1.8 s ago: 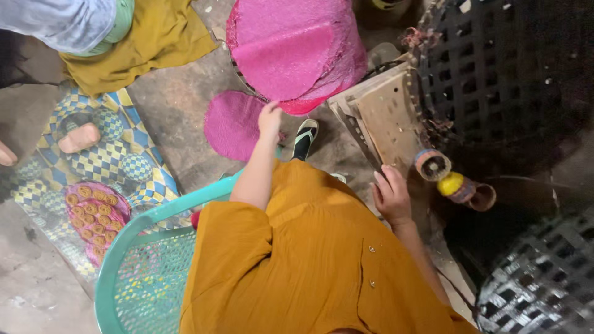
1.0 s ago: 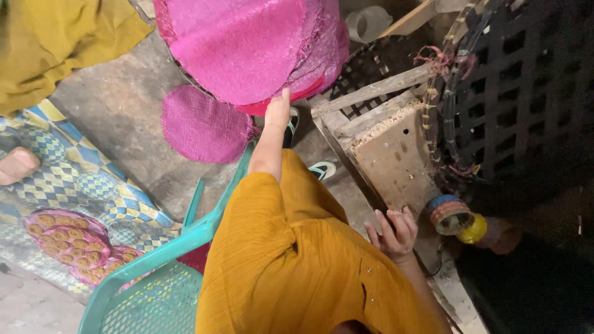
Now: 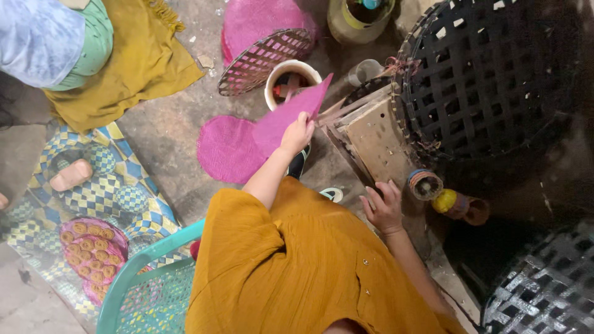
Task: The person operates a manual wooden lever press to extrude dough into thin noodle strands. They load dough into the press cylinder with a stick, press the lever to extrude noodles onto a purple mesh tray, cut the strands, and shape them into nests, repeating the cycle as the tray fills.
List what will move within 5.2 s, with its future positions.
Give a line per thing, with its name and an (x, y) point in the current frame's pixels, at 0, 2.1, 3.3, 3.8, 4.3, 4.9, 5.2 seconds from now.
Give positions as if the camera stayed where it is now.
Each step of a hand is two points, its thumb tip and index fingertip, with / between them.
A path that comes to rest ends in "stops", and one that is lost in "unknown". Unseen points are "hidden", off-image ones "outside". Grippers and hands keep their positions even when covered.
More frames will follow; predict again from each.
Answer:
round purple mesh sheet: (290, 116) (549, 288) hidden hidden hidden hidden hidden
round brown bamboo lattice tray: (265, 61) (265, 61) (265, 61) (244, 43) (242, 38) (293, 54) (325, 41)
left hand: (317, 117)/(312, 111) (195, 165)/(166, 152) (187, 191)/(174, 194) (249, 61)/(242, 63) (234, 50)/(239, 49) (260, 95)/(271, 90) (223, 34)/(206, 40)
right hand: (362, 197)/(368, 187) (544, 308)/(584, 326) (370, 182)/(373, 172) unknown

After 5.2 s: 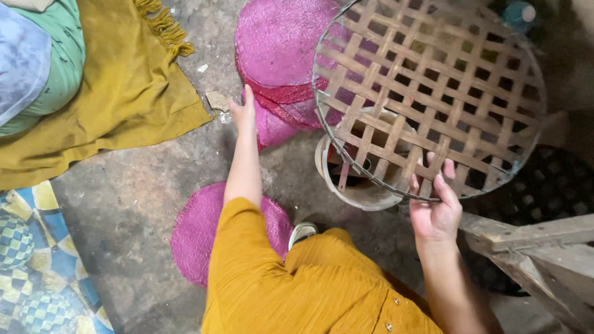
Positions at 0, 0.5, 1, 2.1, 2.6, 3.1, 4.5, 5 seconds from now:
stack of pink and red mesh sheets: (292, 60) (301, 58) (284, 57) (336, 132) (353, 137) (357, 154) (371, 149) (371, 149)
round pink mesh sheet: (227, 234) (227, 234) (227, 234) (227, 234) (227, 234) (227, 234) (236, 254) (223, 219)
round brown bamboo lattice tray: (429, 93) (431, 116) (392, 122) (333, 110) hidden hidden hidden hidden
left hand: (252, 72)/(221, 81) (296, 93)/(253, 102) (269, 72)/(260, 65) (259, 95)/(220, 71) (326, 186)/(344, 175) (294, 158)/(306, 106) (263, 217)/(255, 213) (235, 153)/(232, 152)
right hand: (442, 179)/(449, 158) (450, 204)/(456, 182) (409, 207)/(415, 186) (351, 162)/(350, 155) (379, 188)/(366, 175) (381, 226)/(375, 218) (395, 240)/(389, 233) (408, 242)/(400, 236)

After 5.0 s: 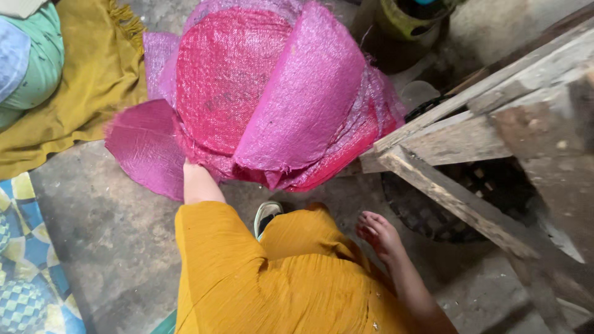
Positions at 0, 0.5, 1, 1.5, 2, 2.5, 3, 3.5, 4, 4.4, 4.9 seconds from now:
round pink mesh sheet: (150, 148) (245, 204) stops
left hand: (199, 136)/(199, 137) (287, 222)/(258, 200) (289, 266)/(278, 255) outside outside outside outside unknown
right hand: (366, 210)/(361, 207) (399, 276)/(402, 276) outside outside outside unknown

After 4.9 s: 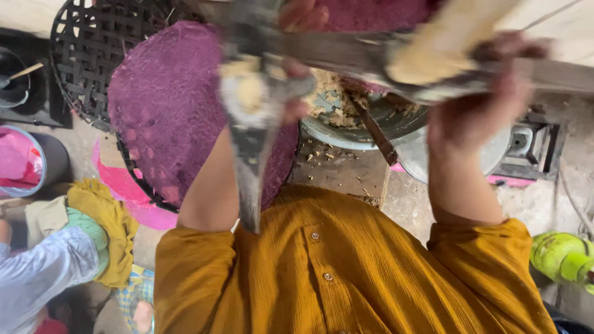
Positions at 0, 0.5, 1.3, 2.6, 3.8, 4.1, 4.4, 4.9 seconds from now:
dark wooden press handle with cylinder: (249, 95) (168, 111) (178, 129) (196, 121) (184, 126) (196, 130) (176, 128) (162, 138)
wooden press handle with white plunger: (418, 65) (326, 86) (309, 104) (324, 99) (318, 110) (316, 110) (304, 107) (298, 127)
brown wooden stick: (373, 128) (424, 133) (427, 109) hidden (459, 100) (428, 115) (421, 105) (431, 101)
left hand: (248, 94)/(292, 53) (249, 111)/(228, 84) (258, 132)/(235, 109) (270, 124)/(253, 100) (262, 130)/(248, 107) (270, 132)/(252, 105) (254, 130)/(235, 107) (245, 146)/(227, 120)
right hand: (504, 72)/(512, 44) (397, 128)/(382, 110) (397, 117)/(392, 115) (353, 111)/(349, 103) (404, 122)/(407, 119) (403, 125)/(401, 125) (392, 111)/(398, 108) (364, 115)/(358, 108)

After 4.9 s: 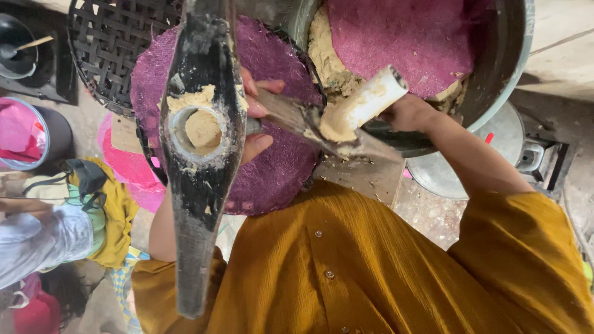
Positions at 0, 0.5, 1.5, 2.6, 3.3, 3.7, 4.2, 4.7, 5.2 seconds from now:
dark wooden press handle with cylinder: (198, 132) (259, 113) (347, 67) (367, 83) (363, 84) (334, 68) (362, 83) (345, 68) (362, 84)
wooden press handle with white plunger: (334, 130) (313, 151) (367, 123) (376, 132) (369, 136) (356, 125) (365, 135) (360, 126) (363, 133)
brown wooden stick: (452, 108) (471, 104) (475, 40) (492, 47) (498, 51) (551, 49) (499, 45) (555, 32) (494, 55)
lump of beige dough: hidden (412, 93) (346, 56) (370, 70) (371, 70) (344, 51) (367, 73) (354, 51) (367, 74)
left hand: (275, 144)/(263, 119) (287, 128)/(288, 97) (346, 68)/(340, 48) (355, 85)/(353, 69) (351, 79)/(352, 65) (334, 61)/(333, 43) (353, 88)/(353, 70) (344, 62)/(342, 43) (349, 80)/(352, 64)
right hand: (380, 117)/(373, 110) (471, 124)/(460, 105) (510, 42)/(515, 19) (419, 86)/(401, 73) (421, 88)/(407, 81) (488, 63)/(515, 51) (423, 79)/(429, 75) (488, 45)/(517, 33) (401, 87)/(410, 82)

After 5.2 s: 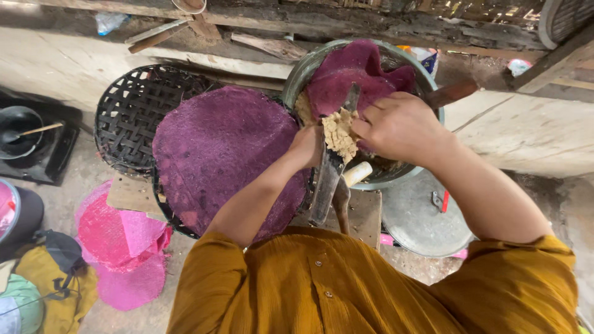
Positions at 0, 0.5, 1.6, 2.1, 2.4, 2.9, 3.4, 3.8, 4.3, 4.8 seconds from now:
dark wooden press handle with cylinder: (336, 148) (332, 134) (343, 140) (349, 137) (338, 130) (330, 125) (324, 124) (234, 108) (144, 217) (235, 165)
wooden press handle with white plunger: (342, 187) (344, 177) (347, 187) (359, 177) (351, 172) (351, 172) (342, 176) (315, 159) (390, 153) (272, 164)
brown wooden stick: (418, 104) (451, 98) (422, 106) (369, 129) (398, 130) (396, 156) (395, 160) (386, 168) (369, 181) (345, 201)
lump of beige dough: (340, 134) (333, 116) (347, 124) (351, 123) (340, 115) (350, 121) (346, 132) (233, 107) (145, 217) hidden
left hand: (326, 146)/(327, 134) (328, 135)/(324, 123) (335, 141)/(334, 130) (335, 137)/(335, 127) (328, 132)/(328, 124) (336, 129)/(332, 119) (321, 130)/(318, 125) (270, 129)/(269, 99) (155, 234)/(164, 179) (249, 176)/(241, 148)
right hand: (365, 130)/(371, 125) (416, 112)/(427, 103) (376, 123)/(375, 123) (380, 149)/(381, 148) (406, 144)/(411, 138) (384, 152)/(388, 149) (385, 160)/(388, 157) (365, 148)/(352, 139) (420, 169)/(368, 134) (277, 203)/(270, 146)

